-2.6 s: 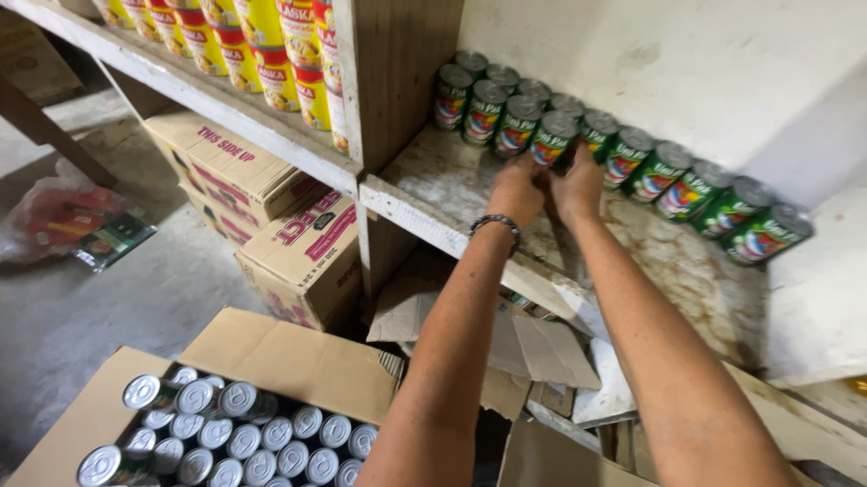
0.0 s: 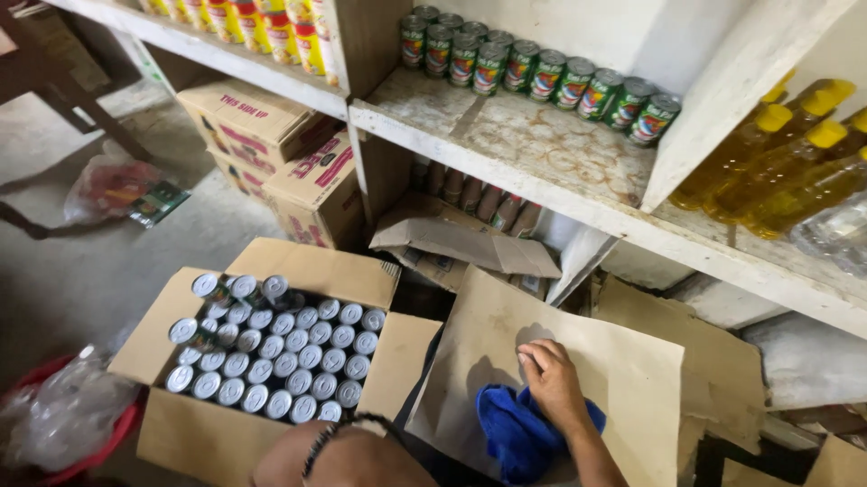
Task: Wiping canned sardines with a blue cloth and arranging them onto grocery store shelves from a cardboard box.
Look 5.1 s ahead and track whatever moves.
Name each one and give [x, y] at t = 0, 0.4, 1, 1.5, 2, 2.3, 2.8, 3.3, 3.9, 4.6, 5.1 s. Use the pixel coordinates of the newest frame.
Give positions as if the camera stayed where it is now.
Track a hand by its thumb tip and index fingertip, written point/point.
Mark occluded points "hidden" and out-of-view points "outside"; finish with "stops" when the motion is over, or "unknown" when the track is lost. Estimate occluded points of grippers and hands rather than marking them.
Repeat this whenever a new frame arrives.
green sardine can: [282, 294] [282, 294] [282, 294] [280, 290] [325, 275] [432, 287] [506, 326] [505, 361] [504, 375] [513, 375] [511, 358]
blue cloth: [522, 430] [522, 430] [522, 430] [522, 430] [522, 430] [531, 432] [602, 460] [562, 387] [551, 390] [564, 383] [572, 392]
left hand: outside [316, 281]/[334, 259] [289, 312]/[256, 302] [269, 289]/[266, 278] [333, 285]/[311, 259] [437, 298]/[430, 256] [520, 360]/[522, 309] [520, 396]/[519, 355] [515, 408]/[523, 359] [524, 398]/[530, 358] [531, 380]/[520, 333]
right hand: [522, 359]/[521, 349] [520, 361]/[517, 353] [533, 355]/[532, 346] [523, 348]/[521, 337] [503, 386]/[501, 377] [531, 420]/[529, 410] [683, 416]/[688, 407] [504, 393]/[506, 359] [512, 404]/[504, 376] [525, 382]/[520, 361] [524, 385]/[527, 355]

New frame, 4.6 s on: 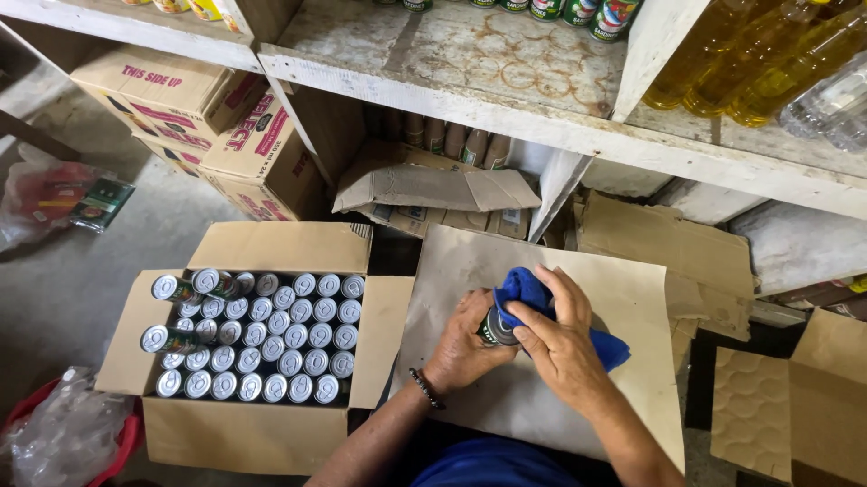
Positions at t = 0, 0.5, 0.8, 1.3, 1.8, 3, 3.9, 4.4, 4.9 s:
green sardine can: [500, 325] [495, 308] [495, 306] [495, 309] [499, 312] [496, 304] [510, 322] [507, 324] [506, 313]
blue cloth: [555, 321] [564, 328] [573, 348] [569, 338] [572, 340] [549, 353] [568, 333] [567, 330] [584, 353]
left hand: [514, 348]/[515, 306] [519, 327]/[500, 281] [509, 319]/[500, 277] [513, 320]/[502, 277] [514, 326]/[507, 285] [522, 329]/[507, 282] [519, 349]/[522, 299] [516, 352]/[516, 303] [521, 333]/[514, 290]
right hand: [513, 332]/[504, 310] [512, 335]/[512, 302] [503, 359]/[499, 328] [524, 349]/[512, 324] [520, 348]/[501, 324] [553, 342]/[540, 315] [537, 347]/[510, 315] [537, 341]/[504, 319] [528, 359]/[521, 326]

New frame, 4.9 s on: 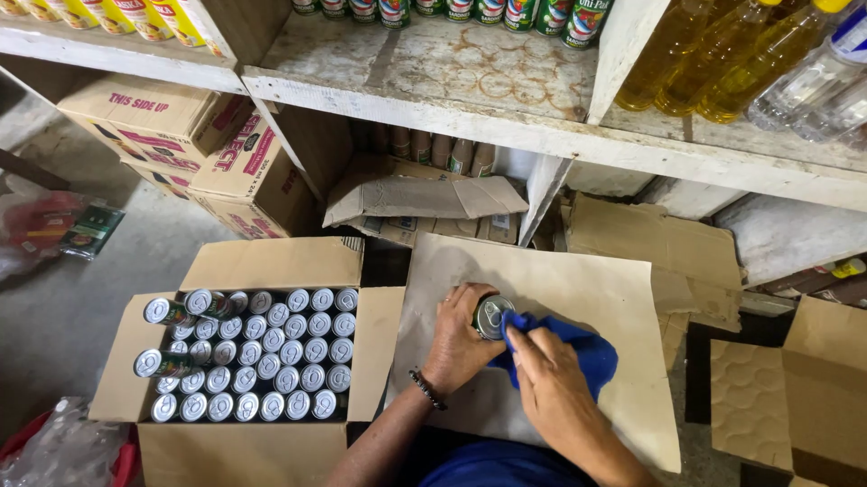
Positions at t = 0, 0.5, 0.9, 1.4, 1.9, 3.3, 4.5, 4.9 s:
green sardine can: [492, 318] [485, 314] [483, 310] [500, 312] [481, 297] [493, 313] [480, 303] [480, 304]
blue cloth: [569, 353] [542, 351] [542, 352] [533, 342] [543, 339] [531, 358] [537, 354] [537, 353]
left hand: [508, 338]/[498, 295] [509, 339]/[492, 290] [509, 339]/[491, 293] [493, 300]/[505, 282] [450, 274]/[488, 279] [467, 287]/[496, 283] [444, 276]/[484, 293] [443, 275]/[484, 278]
right hand: [515, 362]/[507, 330] [556, 330]/[544, 310] [516, 339]/[505, 312] [538, 308]/[536, 282] [489, 367]/[481, 344] [517, 299]/[510, 280] [492, 332]/[486, 305] [486, 350]/[473, 329]

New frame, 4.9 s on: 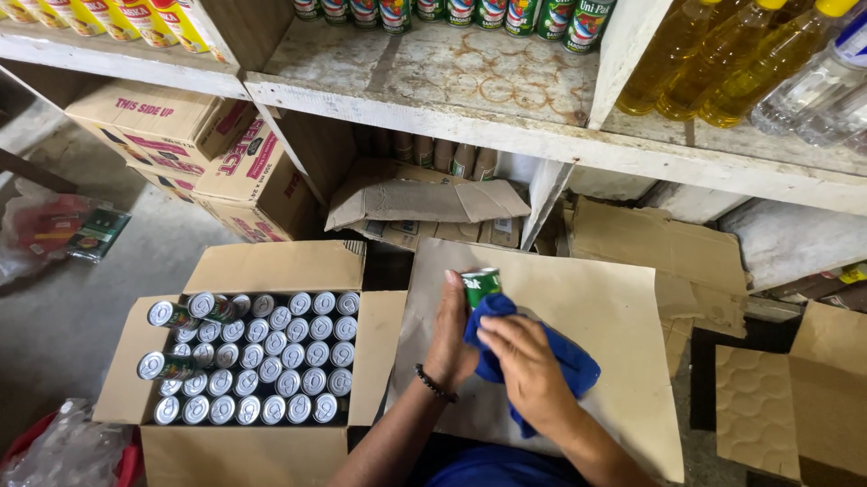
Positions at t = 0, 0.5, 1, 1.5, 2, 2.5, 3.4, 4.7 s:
green sardine can: [485, 306] [498, 318] [482, 300] [498, 320] [500, 316] [487, 300] [487, 310] [485, 301]
left hand: [447, 277]/[489, 280] [464, 282]/[500, 295] [450, 271]/[470, 278] [467, 282]/[494, 298] [466, 281]/[508, 286] [461, 276]/[491, 270] [457, 278]/[491, 279] [455, 269]/[491, 269]
right hand: [491, 352]/[478, 331] [518, 295]/[505, 276] [495, 359]/[480, 337] [520, 308]/[514, 288] [514, 308]/[508, 284] [492, 357]/[480, 333] [503, 332]/[492, 313] [503, 349]/[489, 329]

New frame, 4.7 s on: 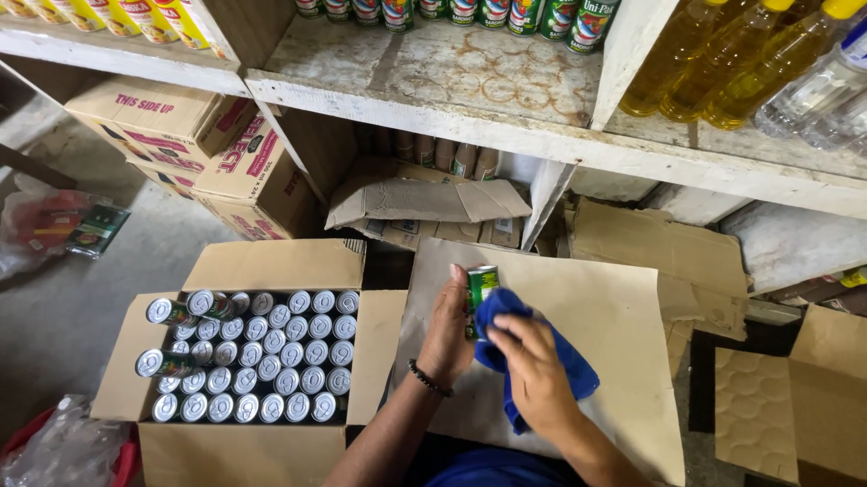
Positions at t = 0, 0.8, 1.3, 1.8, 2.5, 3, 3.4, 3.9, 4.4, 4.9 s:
green sardine can: [484, 302] [499, 317] [486, 308] [507, 320] [497, 304] [503, 293] [496, 290] [501, 296] [496, 291] [494, 288]
blue cloth: [542, 356] [530, 362] [545, 357] [530, 365] [527, 368] [530, 366] [534, 366] [532, 361] [526, 386] [529, 377]
left hand: [454, 270]/[489, 270] [463, 278]/[502, 296] [458, 270]/[486, 287] [479, 282]/[507, 303] [456, 272]/[496, 280] [491, 282]/[494, 278] [483, 276]/[499, 275] [489, 282]/[502, 282] [488, 287]/[481, 259] [477, 268]/[496, 273]
right hand: [501, 350]/[488, 330] [529, 298]/[518, 280] [508, 360]/[498, 342] [531, 317]/[528, 296] [532, 345]/[523, 322] [534, 336]/[545, 306] [522, 352]/[511, 330] [542, 339]/[544, 304] [536, 354]/[520, 333] [570, 344]/[560, 315]

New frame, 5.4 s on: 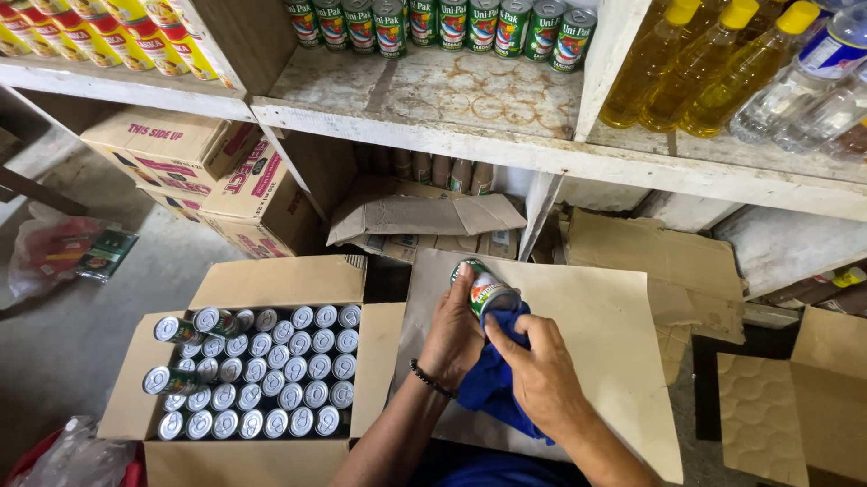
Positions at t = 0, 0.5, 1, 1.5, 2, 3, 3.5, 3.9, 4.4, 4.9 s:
green sardine can: [486, 292] [491, 299] [490, 296] [488, 296] [482, 288] [504, 308] [501, 309] [501, 316] [463, 279] [472, 282]
blue cloth: [499, 376] [506, 376] [502, 375] [501, 377] [489, 392] [527, 337] [537, 343] [529, 342] [537, 371] [460, 382]
left hand: [465, 269]/[487, 278] [476, 277]/[491, 284] [469, 279]/[484, 285] [465, 279]/[478, 288] [460, 277]/[484, 264] [482, 283]/[505, 268] [499, 292]/[506, 281] [480, 286]/[503, 298] [421, 254]/[471, 253] [446, 259]/[478, 257]
right hand: [507, 348]/[485, 322] [530, 337]/[510, 302] [505, 359]/[508, 317] [523, 347]/[522, 299] [511, 391]/[488, 368] [525, 292]/[533, 254] [521, 301]/[527, 261] [517, 303]/[524, 260] [482, 402]/[469, 392] [491, 315]/[485, 274]

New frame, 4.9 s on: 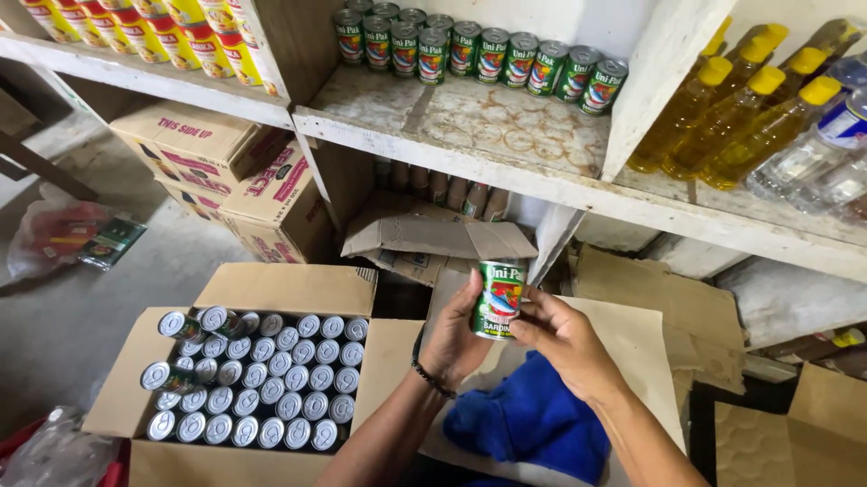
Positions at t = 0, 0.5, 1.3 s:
green sardine can: [499, 299] [507, 250] [477, 61]
left hand: [476, 274]/[506, 275] [490, 227]/[502, 242] [469, 106]/[462, 70]
right hand: [515, 334]/[509, 293] [506, 269]/[507, 248] [471, 88]/[482, 61]

